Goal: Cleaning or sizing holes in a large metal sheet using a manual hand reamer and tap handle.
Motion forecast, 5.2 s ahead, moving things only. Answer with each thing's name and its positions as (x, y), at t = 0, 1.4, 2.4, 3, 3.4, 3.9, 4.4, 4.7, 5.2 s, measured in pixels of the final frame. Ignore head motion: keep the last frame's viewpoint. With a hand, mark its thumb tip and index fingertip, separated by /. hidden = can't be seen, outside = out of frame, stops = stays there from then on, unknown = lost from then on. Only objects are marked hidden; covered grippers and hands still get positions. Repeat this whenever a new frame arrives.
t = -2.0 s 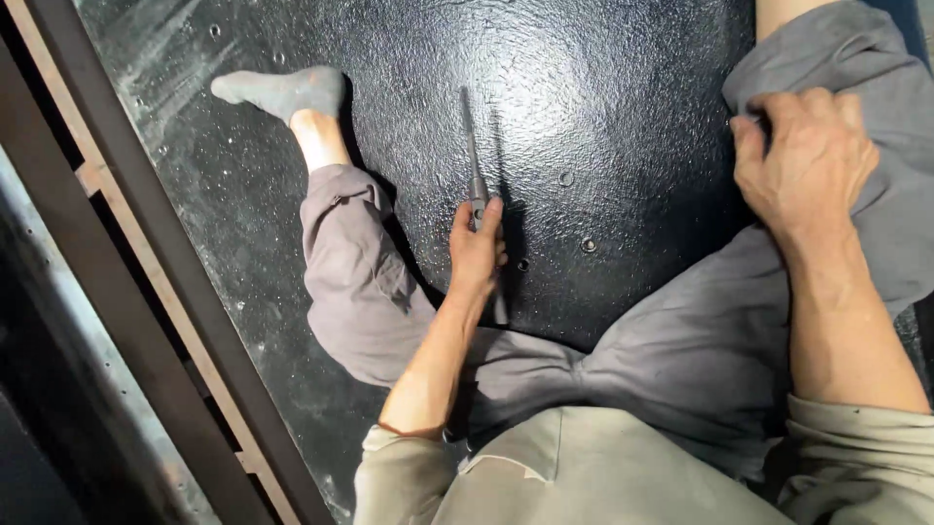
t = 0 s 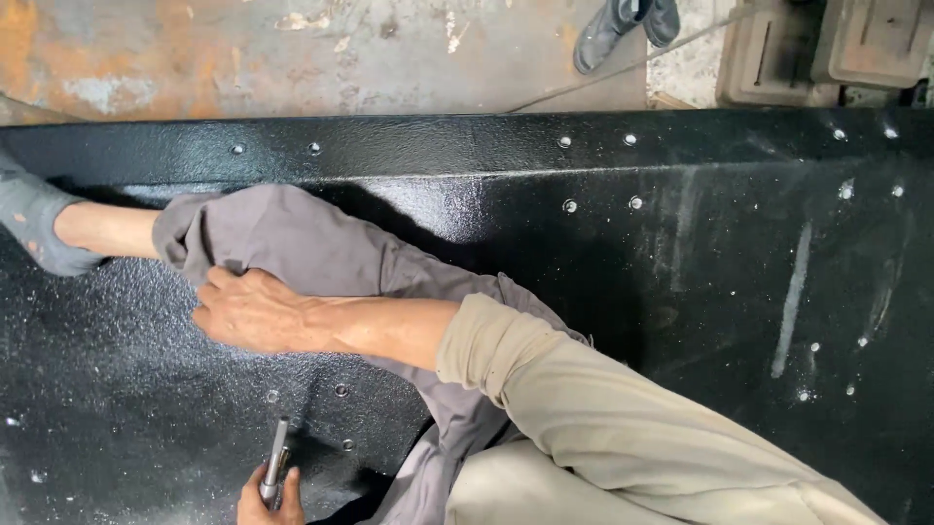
long steel tap wrench with tap: (270, 493) (325, 432) (325, 451) (348, 391) (333, 395) (341, 397) (324, 433) (337, 395) (337, 404)
left hand: (282, 474)/(248, 478) (343, 402)/(331, 406) (335, 478)/(336, 465) outside outside (398, 425)/(407, 415) (419, 422)/(424, 409) (416, 434)/(423, 421) (283, 498)/(301, 479)
right hand: (233, 321)/(224, 314) (264, 419)/(253, 418) (336, 453)/(328, 449) (355, 389)/(336, 391) (347, 404)/(335, 397) (327, 418)/(328, 409) (320, 481)/(277, 497) (336, 412)/(330, 404) (337, 415)/(330, 401)

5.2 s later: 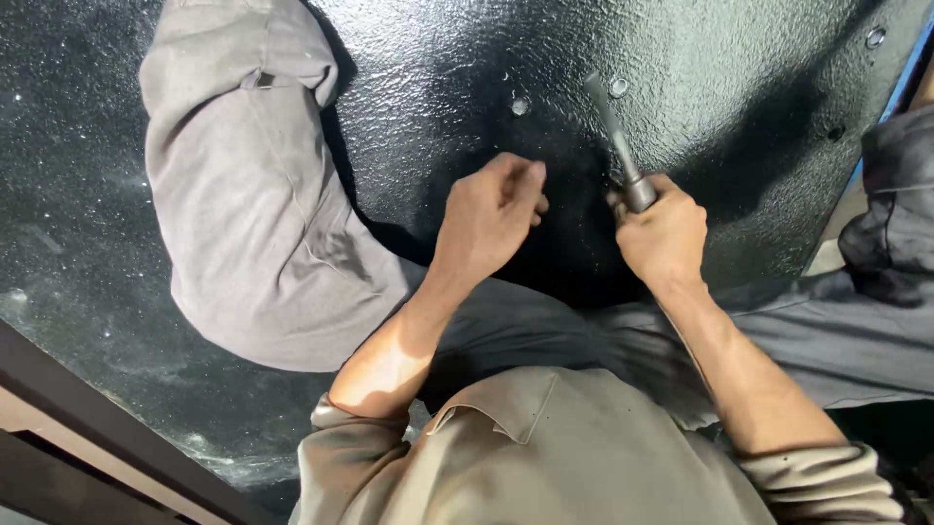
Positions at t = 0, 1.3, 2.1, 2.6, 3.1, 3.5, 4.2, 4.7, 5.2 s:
long steel tap wrench with tap: (644, 204) (612, 212) (612, 205) (637, 223) (650, 216) (654, 235) (678, 240) (638, 215) (655, 227)
left hand: (543, 170)/(541, 176) (772, 158)/(757, 161) (686, 92)/(661, 39) (539, 303)/(550, 291) (802, 218)/(807, 178) (554, 307)/(572, 282) (628, 331)/(632, 313) (720, 84)/(678, 68) (580, 327)/(614, 315)

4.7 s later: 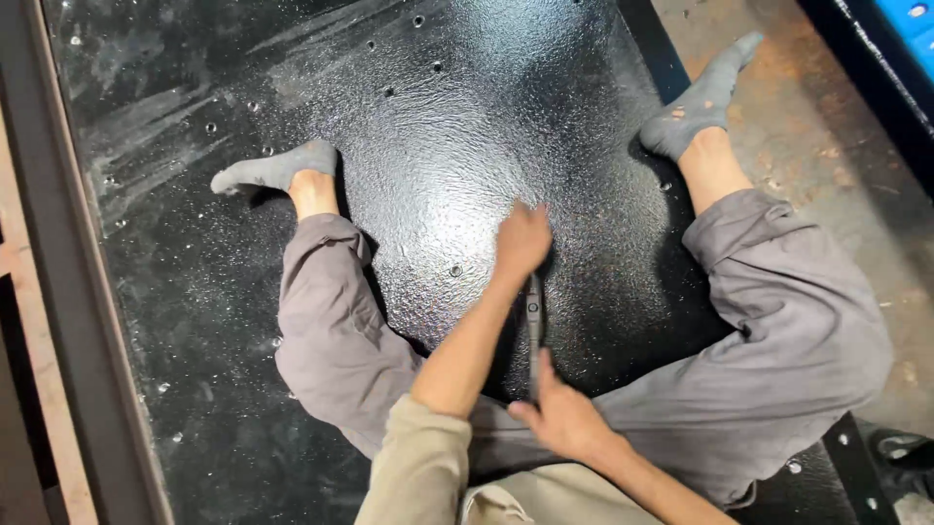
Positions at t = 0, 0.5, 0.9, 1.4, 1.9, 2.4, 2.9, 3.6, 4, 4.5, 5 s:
long steel tap wrench with tap: (534, 308) (533, 305) (530, 304) (535, 307) (536, 304) (523, 297) (517, 291) (514, 279) (523, 297) stops
left hand: (538, 220)/(528, 223) (521, 410)/(545, 394) (479, 246)/(470, 216) (509, 238)/(507, 217) (552, 410)/(551, 412) (529, 269)/(525, 267) (450, 275)/(453, 256) (490, 272)/(492, 256) (481, 280)/(486, 256) (474, 273)/(482, 251) (503, 285)/(498, 278)
right hand: (524, 401)/(552, 350) (527, 268)/(533, 252) (563, 371)/(585, 368) (574, 397)/(574, 395) (490, 227)/(496, 223) (588, 320)/(609, 297) (538, 366)/(552, 345) (526, 308)/(539, 273) (546, 343)/(561, 314) (553, 361)/(539, 350) (532, 315)/(525, 292)

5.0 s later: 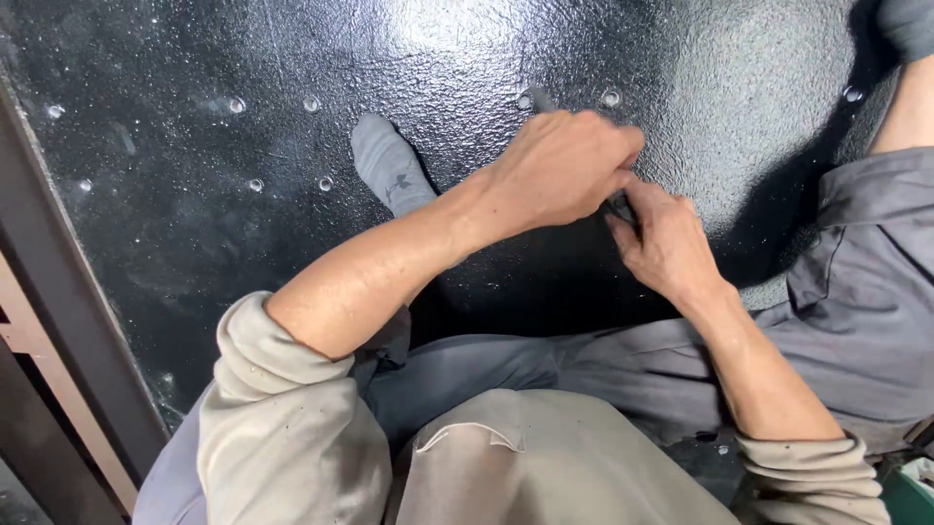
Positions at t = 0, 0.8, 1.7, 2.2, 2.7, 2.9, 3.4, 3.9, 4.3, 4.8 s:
long steel tap wrench with tap: (619, 197) (633, 175) (544, 188) (526, 198) (526, 185) (530, 178) (527, 195) (529, 193) (531, 195) (522, 195)
left hand: (615, 180)/(610, 164) (542, 55)/(528, 45) (488, 19)/(481, 34) unknown
right hand: (612, 221)/(616, 187) (618, 189)/(611, 181) (535, 201)/(542, 186) (530, 206)/(524, 187) (515, 195)/(524, 184) (507, 184)/(519, 181) (546, 191)/(529, 146) (533, 200)/(528, 194) (527, 197)/(532, 188) (492, 207)/(519, 184)

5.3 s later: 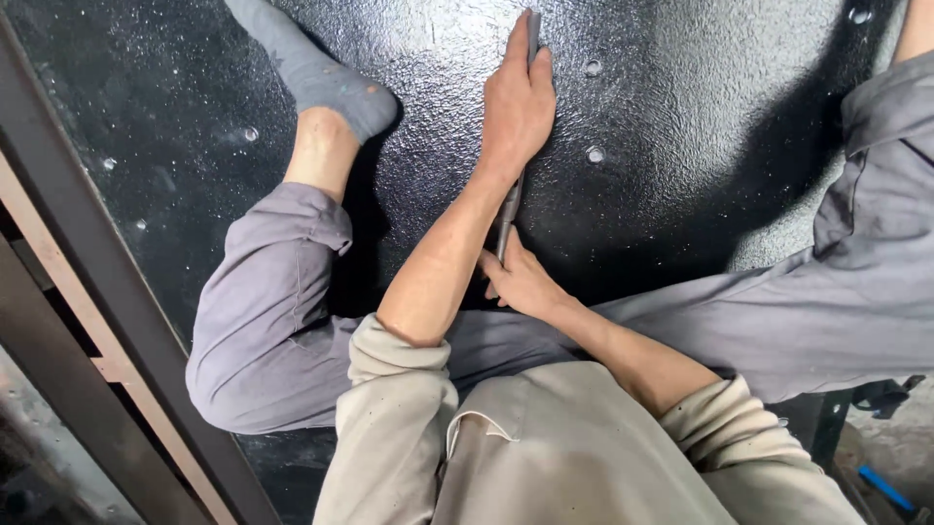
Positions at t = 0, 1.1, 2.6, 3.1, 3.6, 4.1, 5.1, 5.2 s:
long steel tap wrench with tap: (514, 187) (509, 173) (503, 176) (513, 197) (514, 188) (512, 186) (519, 207) (519, 176)
left hand: (544, 56)/(525, 13) (462, 275)/(451, 241) (502, 39)/(476, 33) (430, 269)/(435, 246) (646, 232)/(633, 216) (436, 158)/(436, 143) (579, 77)/(544, 44) (651, 151)/(624, 113)
right hand: (478, 254)/(495, 216) (534, 104)/(558, 65) (595, 278)/(603, 273) (547, 169)/(551, 122) (529, 327)/(525, 311) (550, 233)/(576, 215) (516, 301)/(530, 277) (514, 284)/(516, 279)

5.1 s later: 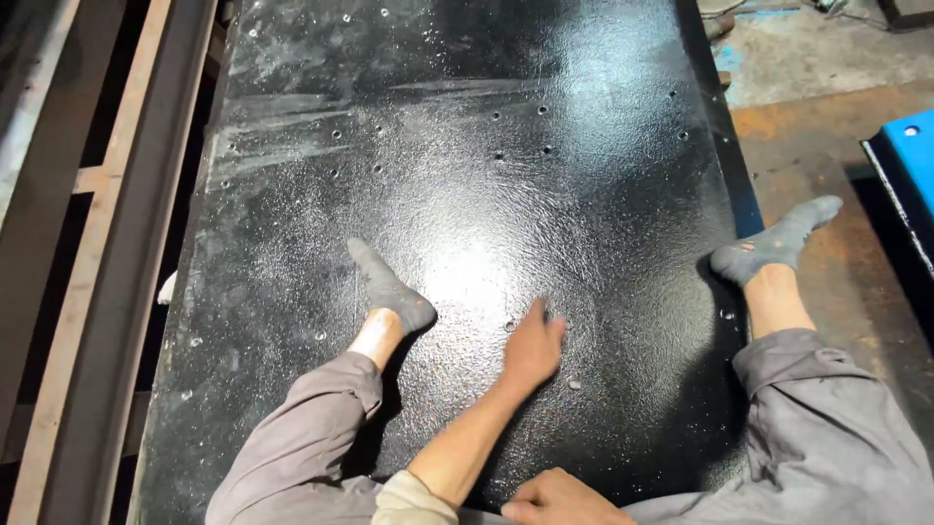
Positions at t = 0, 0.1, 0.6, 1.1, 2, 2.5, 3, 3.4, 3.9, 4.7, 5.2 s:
long steel tap wrench with tap: (515, 404) (517, 378) (510, 382) (508, 379) (512, 376) (512, 380) (512, 384) (525, 388) (523, 383) (520, 375) (526, 372)
left hand: (556, 318)/(534, 299) (607, 367)/(587, 344) (500, 496)/(509, 440) (420, 386)/(413, 388) (578, 504)/(555, 487) (588, 320)/(596, 309) (447, 375)/(445, 365) (582, 408)/(564, 398) unknown
right hand: (511, 484)/(523, 469) (511, 455)/(512, 459) (566, 367)/(573, 338) (536, 383)/(563, 387) (483, 500)/(478, 455) outside/(512, 507) (576, 452)/(574, 438) (638, 415)/(630, 405) (649, 404)/(626, 396) (661, 415)/(639, 404) (630, 406)/(611, 400)

